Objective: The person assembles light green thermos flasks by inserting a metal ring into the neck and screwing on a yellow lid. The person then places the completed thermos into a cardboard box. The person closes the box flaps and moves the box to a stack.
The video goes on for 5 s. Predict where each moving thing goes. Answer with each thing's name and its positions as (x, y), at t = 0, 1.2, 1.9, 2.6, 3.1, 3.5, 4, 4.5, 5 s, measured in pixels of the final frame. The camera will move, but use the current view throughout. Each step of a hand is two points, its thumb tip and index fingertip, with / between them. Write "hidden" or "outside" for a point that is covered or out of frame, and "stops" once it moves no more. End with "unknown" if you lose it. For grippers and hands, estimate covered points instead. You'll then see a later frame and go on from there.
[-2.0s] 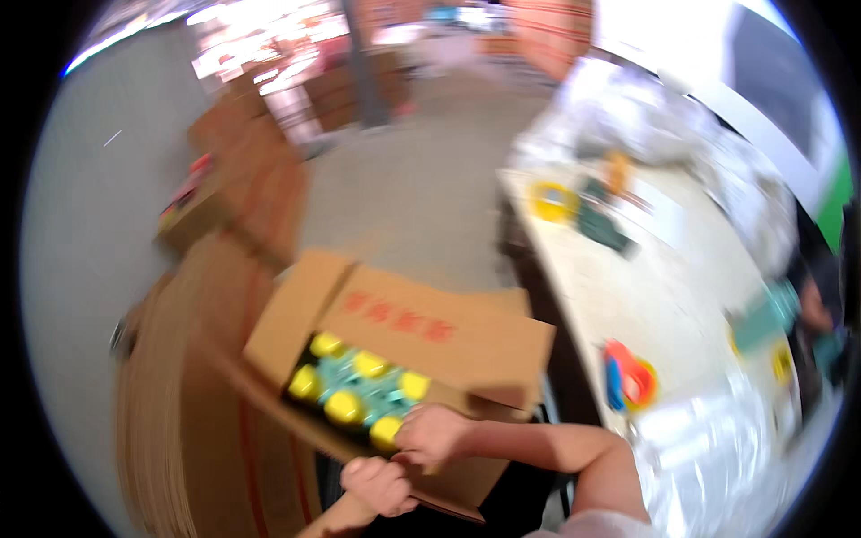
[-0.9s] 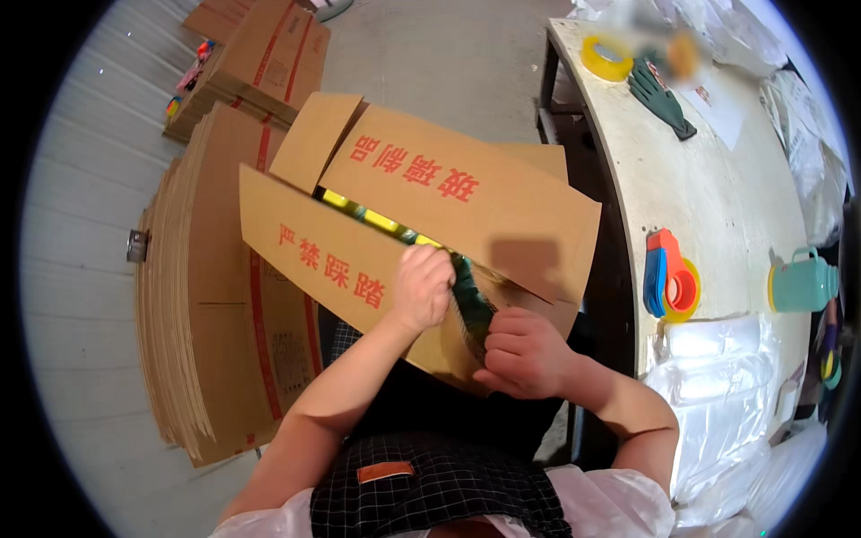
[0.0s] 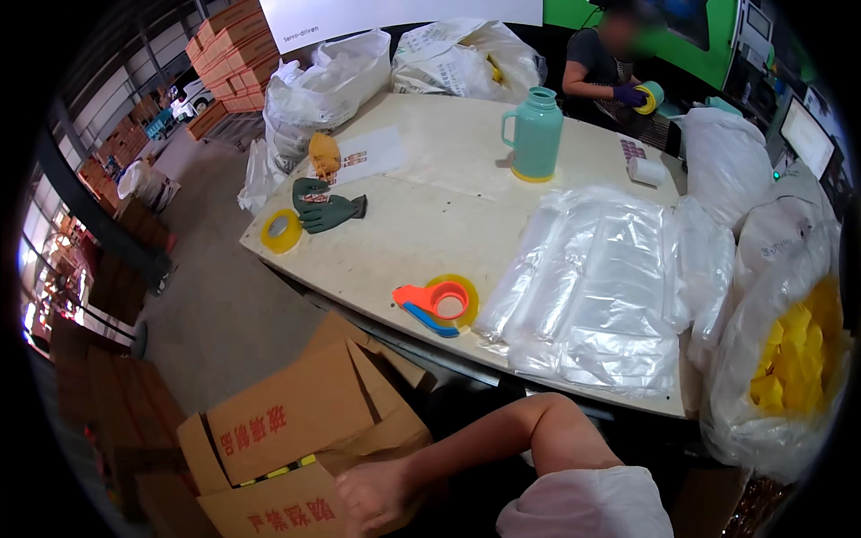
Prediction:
cardboard box with red print: (299, 444) (307, 440) (300, 443) (273, 433) (232, 425) (188, 415) (174, 392) (157, 378) (163, 357)
left hand: (340, 476)/(323, 463) (379, 482)/(353, 466) (350, 517)/(315, 513) (279, 495)/(277, 500) (219, 490)/(232, 473) (164, 459)/(179, 457) (155, 414)/(162, 423) (145, 396)/(154, 403) (148, 375)/(155, 384)
right hand: (368, 527)/(369, 516) outside/(385, 527) (343, 511)/(334, 503) (328, 333)/(336, 325) (314, 331)/(298, 340) (216, 378)/(227, 364) (180, 364)/(187, 337) (157, 356)/(164, 331) (166, 328)/(178, 309)

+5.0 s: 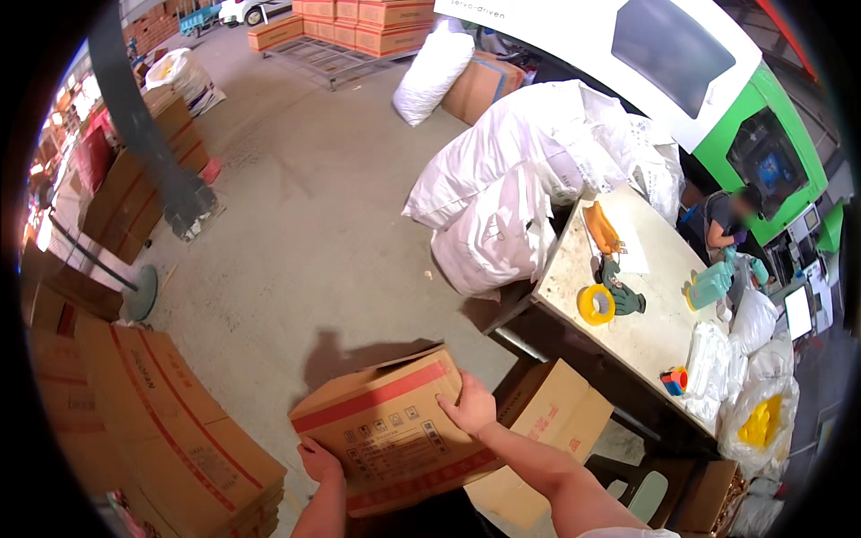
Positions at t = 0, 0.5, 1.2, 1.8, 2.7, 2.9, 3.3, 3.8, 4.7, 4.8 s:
cardboard box with red print: (393, 428) (429, 377) (368, 382) (352, 407) (363, 416) (368, 421) (320, 329) (306, 108) outside outside
left hand: (307, 439)/(310, 446) (336, 389)/(331, 396) (286, 350)/(285, 360) (261, 356)/(268, 360) (263, 356)/(269, 357) (266, 366)/(272, 366) (210, 300)/(217, 294) (190, 142)/(195, 137) outside outside
right hand: (442, 398)/(464, 371) (478, 340)/(496, 344) (424, 363)/(450, 353) (396, 437)/(416, 443) (416, 470)/(417, 487) (421, 474)/(415, 486) (419, 413)/(403, 409) (388, 210)/(372, 211) (391, 14)/(381, 19) outside

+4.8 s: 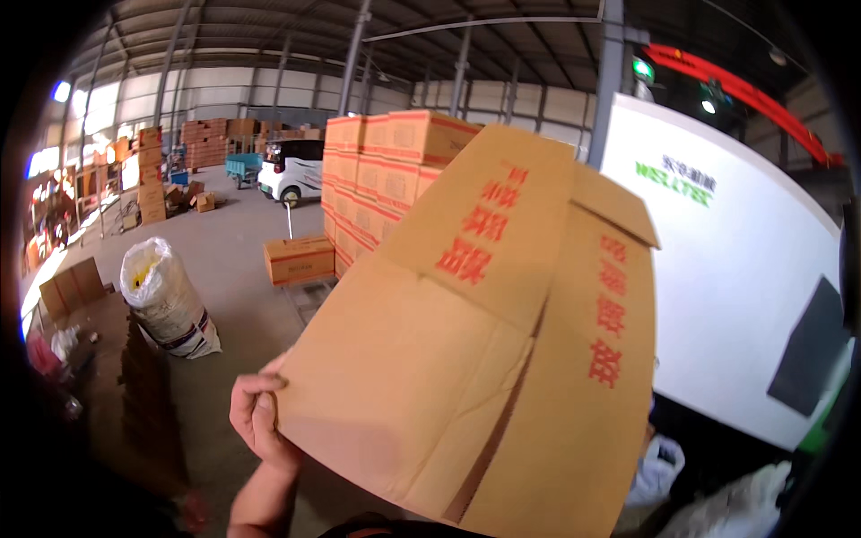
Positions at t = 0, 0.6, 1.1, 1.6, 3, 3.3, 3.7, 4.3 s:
cardboard box with red print: (487, 330) (475, 127) (459, 140) (447, 155) hidden hidden hidden hidden
left hand: (264, 399)/(277, 384) (445, 91)/(419, 92) (481, 169)/(460, 154) (422, 285)/(409, 283) (425, 515)/(426, 509) outside outside unknown
right hand: (556, 434)/(527, 430) (535, 151)/(521, 152) (500, 173)/(508, 170) (459, 220)/(462, 216) (156, 319)/(149, 301) outside outside unknown

